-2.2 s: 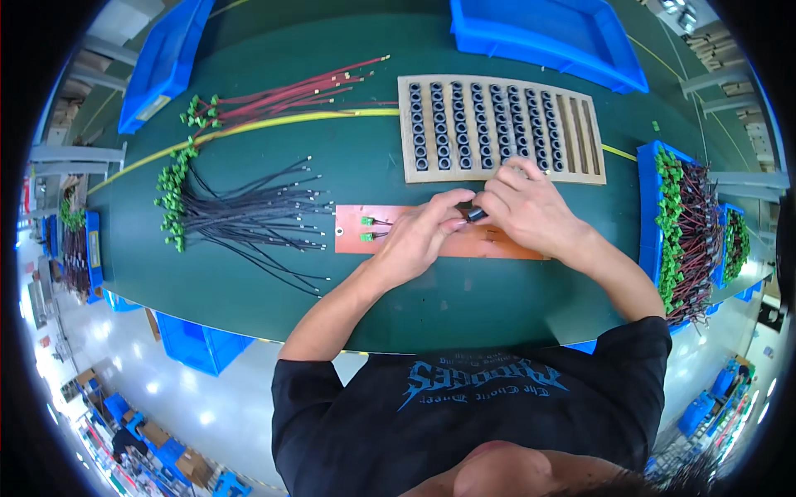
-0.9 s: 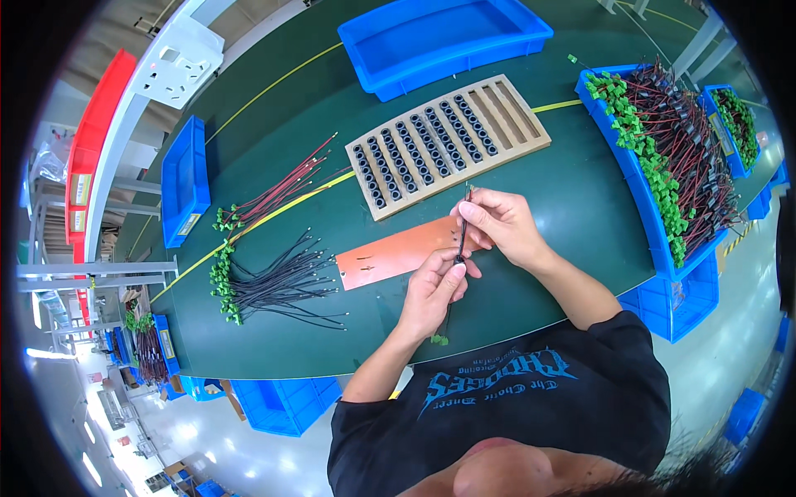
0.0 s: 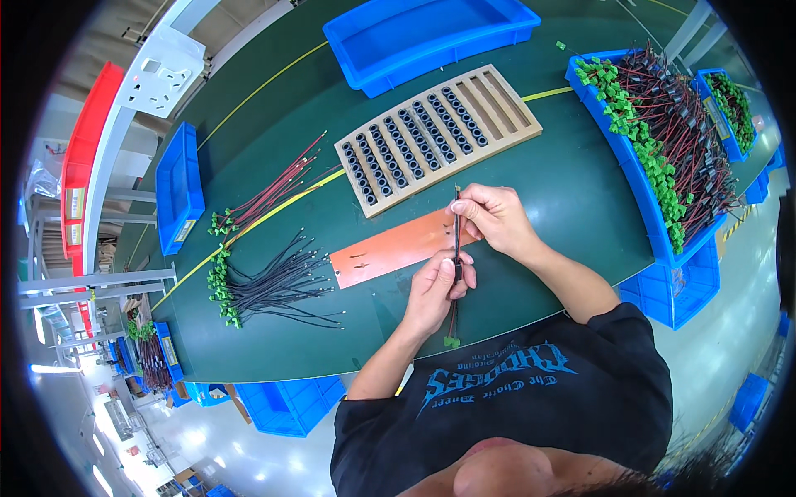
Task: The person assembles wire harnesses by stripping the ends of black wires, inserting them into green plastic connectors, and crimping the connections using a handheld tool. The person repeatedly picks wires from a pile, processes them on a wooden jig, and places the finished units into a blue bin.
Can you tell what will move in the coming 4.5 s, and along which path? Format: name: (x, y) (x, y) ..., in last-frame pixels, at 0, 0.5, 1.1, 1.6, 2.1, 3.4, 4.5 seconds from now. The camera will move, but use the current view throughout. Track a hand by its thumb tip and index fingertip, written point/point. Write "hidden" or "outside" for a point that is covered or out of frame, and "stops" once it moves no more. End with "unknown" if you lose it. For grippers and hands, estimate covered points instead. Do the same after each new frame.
red and black wire harness with ferrite core and green connectors: (456, 265) (459, 265) (460, 258) (461, 268) (549, 211) (709, 182) hidden
left hand: (445, 261)/(470, 258) (451, 259)/(473, 260) (463, 261)/(475, 254) (467, 273)/(477, 270) (474, 283)/(479, 264) (465, 274)/(465, 269) (365, 312)/(366, 294)
right hand: (453, 203)/(452, 212) (452, 201)/(456, 210) (455, 195)/(448, 211) (463, 198)/(456, 216) (549, 212)/(540, 220) (704, 167)/(714, 164) (490, 139)/(501, 132)

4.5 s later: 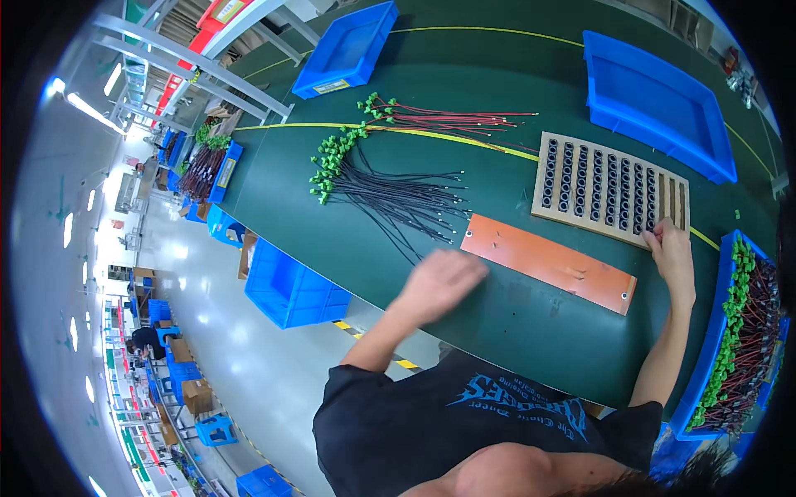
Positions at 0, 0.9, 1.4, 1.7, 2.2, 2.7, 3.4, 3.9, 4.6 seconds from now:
red and black wire pair with green connectors: hidden hidden hidden hidden (369, 162) (276, 134) (543, 217) (577, 261) (574, 251)
black cylindrical ferrite core: (648, 234) (648, 234) (648, 234) (653, 228) (654, 230) (654, 228) (663, 232) (620, 256) (623, 257)
left hand: (467, 282)/(483, 268) (492, 136)/(495, 130) (376, 122)/(383, 120) (395, 186)/(398, 181) (368, 167)/(370, 156) (270, 128)/(270, 119) (517, 215)/(522, 211) (569, 265)/(573, 259) (568, 256)/(571, 249)
right hand: (650, 234)/(660, 236) (654, 226)/(663, 229) (655, 225)/(663, 227) (655, 224)/(662, 226) (655, 224)/(663, 227) (656, 225)/(663, 226) (678, 235)/(663, 221) (637, 261)/(627, 246) (638, 262)/(629, 251)

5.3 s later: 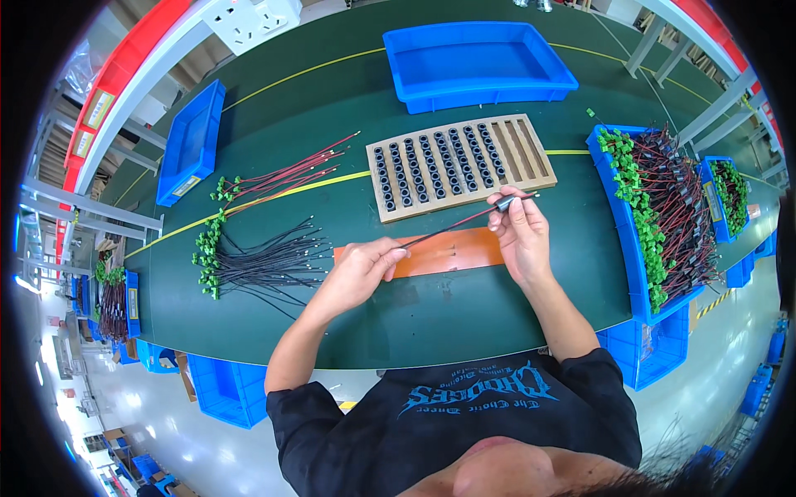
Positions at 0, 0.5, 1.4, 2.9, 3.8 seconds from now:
red and black wire pair with green connectors: (429, 236) (453, 239) (433, 243) stops
black cylindrical ferrite core: (505, 203) (434, 249) (411, 250) (412, 251) (410, 258)
left hand: (402, 252)/(405, 254) (394, 267)/(394, 269) (349, 264)/(352, 253) (363, 290)/(359, 273) (364, 271)/(359, 250)
right hand: (513, 205)/(497, 193) (444, 245)/(430, 238) (417, 246)/(406, 242) (417, 246)/(408, 243) (412, 249)/(404, 248)

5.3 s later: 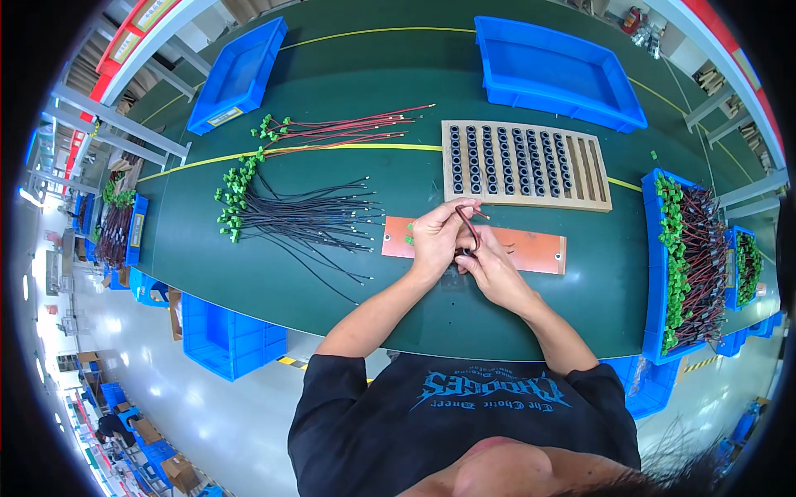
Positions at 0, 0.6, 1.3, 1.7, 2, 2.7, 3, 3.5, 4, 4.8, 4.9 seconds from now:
red and black wire pair with green connectors: (470, 231) (501, 224) (503, 224) (499, 246) (497, 244) (495, 248) (495, 248) (500, 255) (497, 242) (498, 253) (500, 255)
black cylindrical ferrite core: (463, 253) (503, 237) (502, 237) (505, 238) (508, 236) (508, 238) (508, 238) (501, 245) stops
left hand: (464, 212)/(472, 202) (472, 214)/(477, 208) (477, 225)/(479, 217) (484, 245)/(490, 244) (474, 243)/(482, 239) (479, 248)/(479, 245) (478, 247)/(477, 244) (484, 252)/(489, 250) (481, 247)/(479, 243) (486, 257)/(487, 255) (487, 256)/(490, 258)
right hand: (458, 259)/(458, 250) (506, 237)/(503, 228) (507, 237)/(512, 232) (510, 240)/(518, 237) (513, 239)/(523, 237) (513, 240)/(523, 237) (513, 240)/(523, 237) (507, 246)/(513, 244) (509, 247)/(516, 238) (516, 243)/(516, 235) (517, 244)/(515, 234)

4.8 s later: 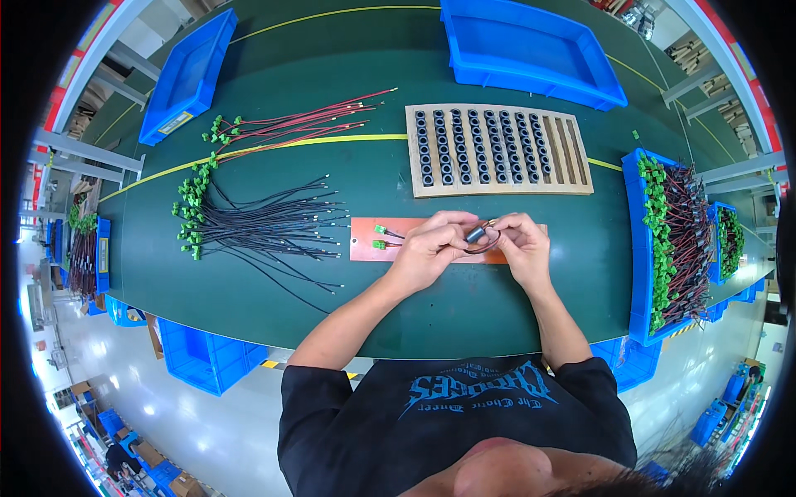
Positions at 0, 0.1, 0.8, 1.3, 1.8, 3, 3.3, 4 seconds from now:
left hand: (463, 251)/(464, 249) (464, 250)/(468, 252) (464, 250)/(466, 241) (481, 240)/(487, 228) (481, 238)/(481, 237) (451, 244)/(456, 237) (453, 246)/(458, 243) (470, 253)/(463, 245)
right hand: (494, 233)/(494, 226) (496, 235)/(493, 226) (492, 237)/(497, 235) (526, 225)/(522, 222) (509, 230)/(506, 236) (493, 231)/(499, 237) (494, 238)/(500, 241) (501, 236)/(509, 240)

